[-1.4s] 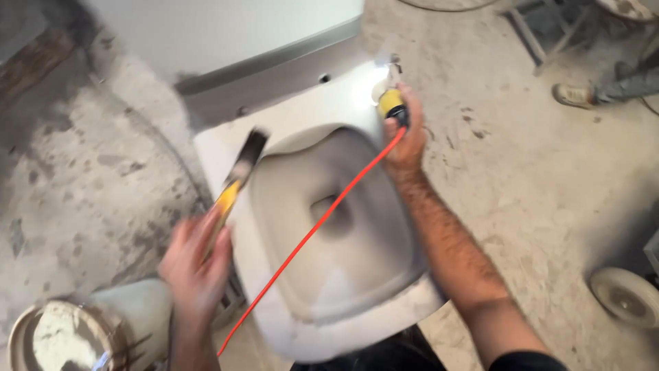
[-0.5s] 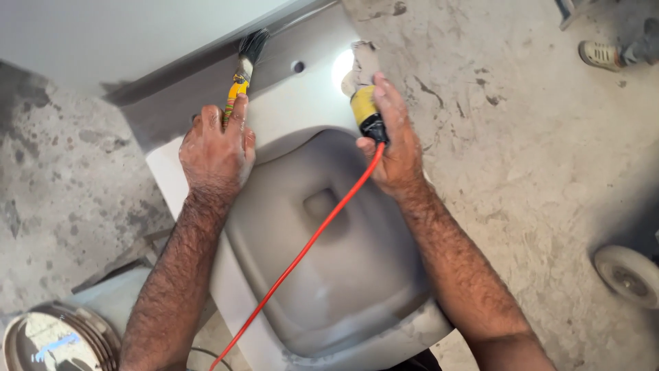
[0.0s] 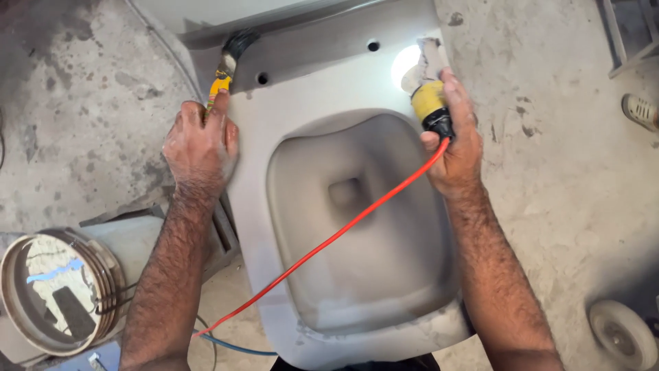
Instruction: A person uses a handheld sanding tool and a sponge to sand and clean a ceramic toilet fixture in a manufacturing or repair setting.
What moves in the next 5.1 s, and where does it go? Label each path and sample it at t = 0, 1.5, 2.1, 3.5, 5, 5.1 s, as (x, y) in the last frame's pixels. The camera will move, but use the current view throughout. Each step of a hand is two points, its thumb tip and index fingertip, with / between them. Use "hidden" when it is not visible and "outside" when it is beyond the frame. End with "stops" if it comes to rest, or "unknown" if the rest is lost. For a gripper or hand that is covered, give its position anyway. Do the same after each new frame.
yellow work lamp with red cord: (428, 96) (207, 297) (367, 228) (435, 115) (389, 139) (384, 141)
yellow-handled paintbrush: (222, 76) outside hidden hidden hidden hidden
air blow gun with blue hose: hidden hidden (175, 316) (393, 24) (200, 80) (190, 89)
left hand: (228, 125)/(221, 92) outside (191, 313)/(192, 315) (403, 49)/(374, 19) (216, 88)/(189, 84) (205, 95)/(181, 95)
right hand: (423, 134)/(447, 82) (223, 328)/(208, 289) (365, 260)/(380, 218) (407, 148)/(437, 116) (381, 174)/(398, 134) (380, 176)/(395, 136)

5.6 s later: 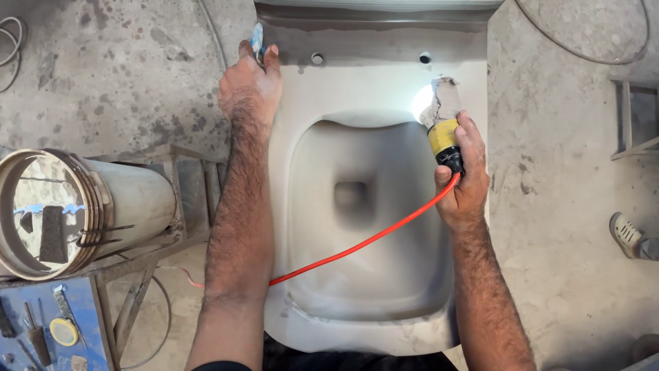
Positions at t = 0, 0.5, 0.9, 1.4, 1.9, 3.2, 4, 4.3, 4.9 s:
yellow work lamp with red cord: (443, 131) (444, 130) (446, 129) (447, 126) (453, 125) (473, 118) (473, 127) (495, 76) (395, 136)
air blow gun with blue hose: (257, 41) (266, 36) (271, 36) (306, 34) (337, 36) (428, 31) (309, 81) (153, 160) (231, 281)
left hand: (273, 49)/(248, 50) (282, 49)/(250, 38) (289, 48)/(255, 36) (319, 52)/(287, 31) (349, 59)/(320, 32) (432, 57)/(414, 21) (320, 102)/(292, 75) (171, 181)/(161, 165) (241, 284)/(236, 293)
right hand: (439, 166)/(458, 127) (442, 163)/(460, 125) (442, 161)/(460, 124) (442, 158)/(460, 120) (444, 159)/(465, 120) (451, 150)/(477, 114) (458, 158)/(483, 126) (464, 113)/(493, 77) (380, 169)/(386, 143)

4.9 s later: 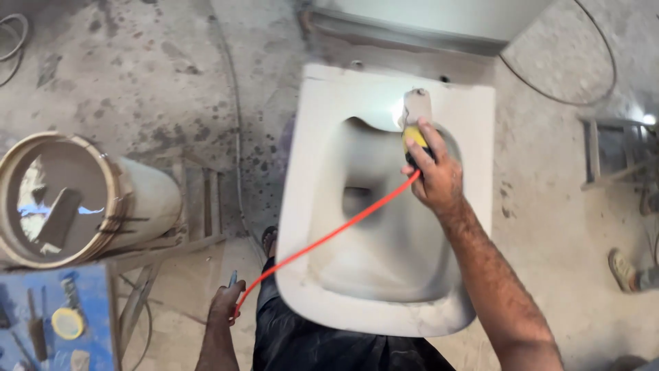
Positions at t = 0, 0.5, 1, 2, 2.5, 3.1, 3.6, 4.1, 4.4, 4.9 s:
yellow work lamp with red cord: (415, 133) (215, 186) (230, 178) (481, 117) (484, 99) (500, 93) (507, 96) (504, 98) (507, 94) (511, 96)
air blow gun with blue hose: (233, 281) (174, 282) (171, 274) hidden hidden hidden hidden hidden hidden hidden
large yellow-brown sponge: (59, 217) (59, 217) (59, 217) (82, 193) (122, 70) (438, 23) (422, 27) (426, 61) (486, 35) (464, 28)
left hand: (243, 284)/(236, 295) (181, 277)/(162, 280) (190, 262)/(182, 264) (100, 194)/(88, 192) (120, 69)/(112, 45) (418, 32)/(426, 25) (388, 36)/(394, 19) (402, 74)/(404, 47) (441, 45)/(463, 26) (422, 43)/(440, 26)
right hand: (399, 163)/(407, 139) (228, 208)/(227, 177) (233, 203)/(234, 176) (469, 140)/(505, 121) (479, 116)/(504, 101) (492, 109)/(520, 102) (497, 111)/(523, 103) stops

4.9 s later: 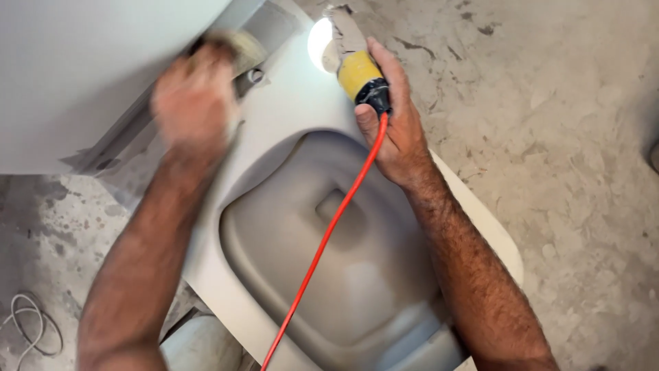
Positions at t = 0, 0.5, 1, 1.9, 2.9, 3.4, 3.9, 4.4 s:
yellow work lamp with red cord: (356, 70) (360, 71) (360, 74) (365, 73) (364, 90) (369, 79) (365, 47) (363, 25)
large yellow-brown sponge: (231, 54) (187, 179) (306, 42) (301, 28) (182, 296) outside outside outside
left hand: (225, 86)/(218, 54) (175, 219)/(196, 181) (299, 74)/(286, 24) (270, 42)/(273, 25) (158, 320)/(166, 266) outside outside (207, 338)/(212, 333)
right hand: (359, 110)/(380, 50) (362, 108)/(382, 47) (360, 108)/(382, 49) (368, 111)/(387, 54) (380, 116)/(387, 57) (392, 98)/(392, 50) unknown

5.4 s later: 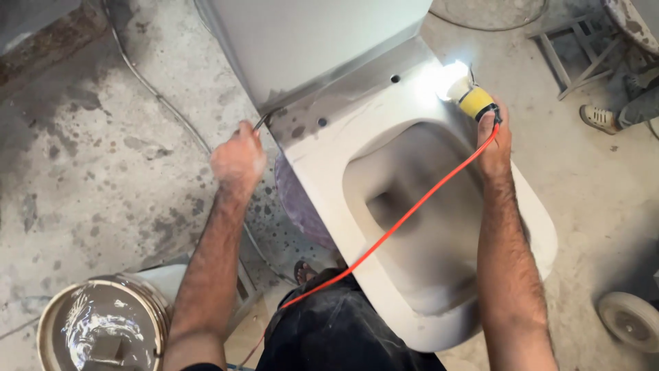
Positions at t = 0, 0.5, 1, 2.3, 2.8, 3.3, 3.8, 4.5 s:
thin metal scraping tool: (264, 120) (278, 120) (269, 137) hidden hidden (290, 78) (336, 63) (360, 44)
left hand: (265, 132)/(255, 132) (266, 133)/(254, 134) (263, 139)/(253, 139) (149, 187)/(153, 188) (137, 329)/(133, 320) (273, 109)/(286, 88) (313, 82)/(319, 67) (342, 68)/(348, 51)
right hand: (487, 110)/(488, 94) (481, 109)/(489, 95) (480, 109)/(489, 95) (491, 102)/(493, 91) (495, 110)/(490, 98) (501, 121)/(487, 106) (493, 123)/(487, 110) (488, 116)/(486, 104)

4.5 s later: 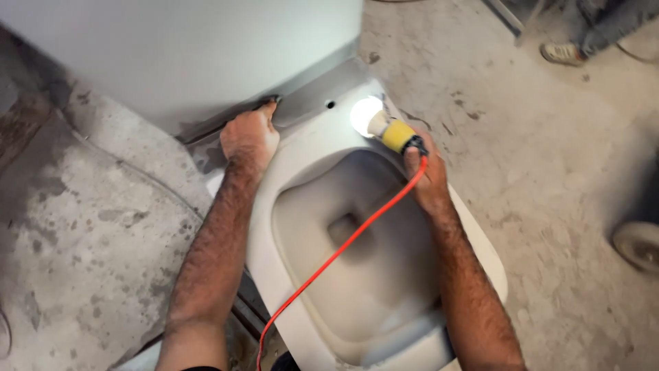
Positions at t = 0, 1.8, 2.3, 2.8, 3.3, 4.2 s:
yellow work lamp with red cord: (394, 133) (376, 135) (372, 132) (387, 115) (382, 126) (374, 123)
thin metal scraping tool: (274, 100) hidden (259, 108) (287, 90) (315, 81) (307, 83)
right hand: (408, 147)/(410, 128) (385, 151)/(385, 130) (380, 152)/(387, 124) (374, 146)/(396, 116) (372, 153)/(394, 117) (368, 148)/(391, 117)

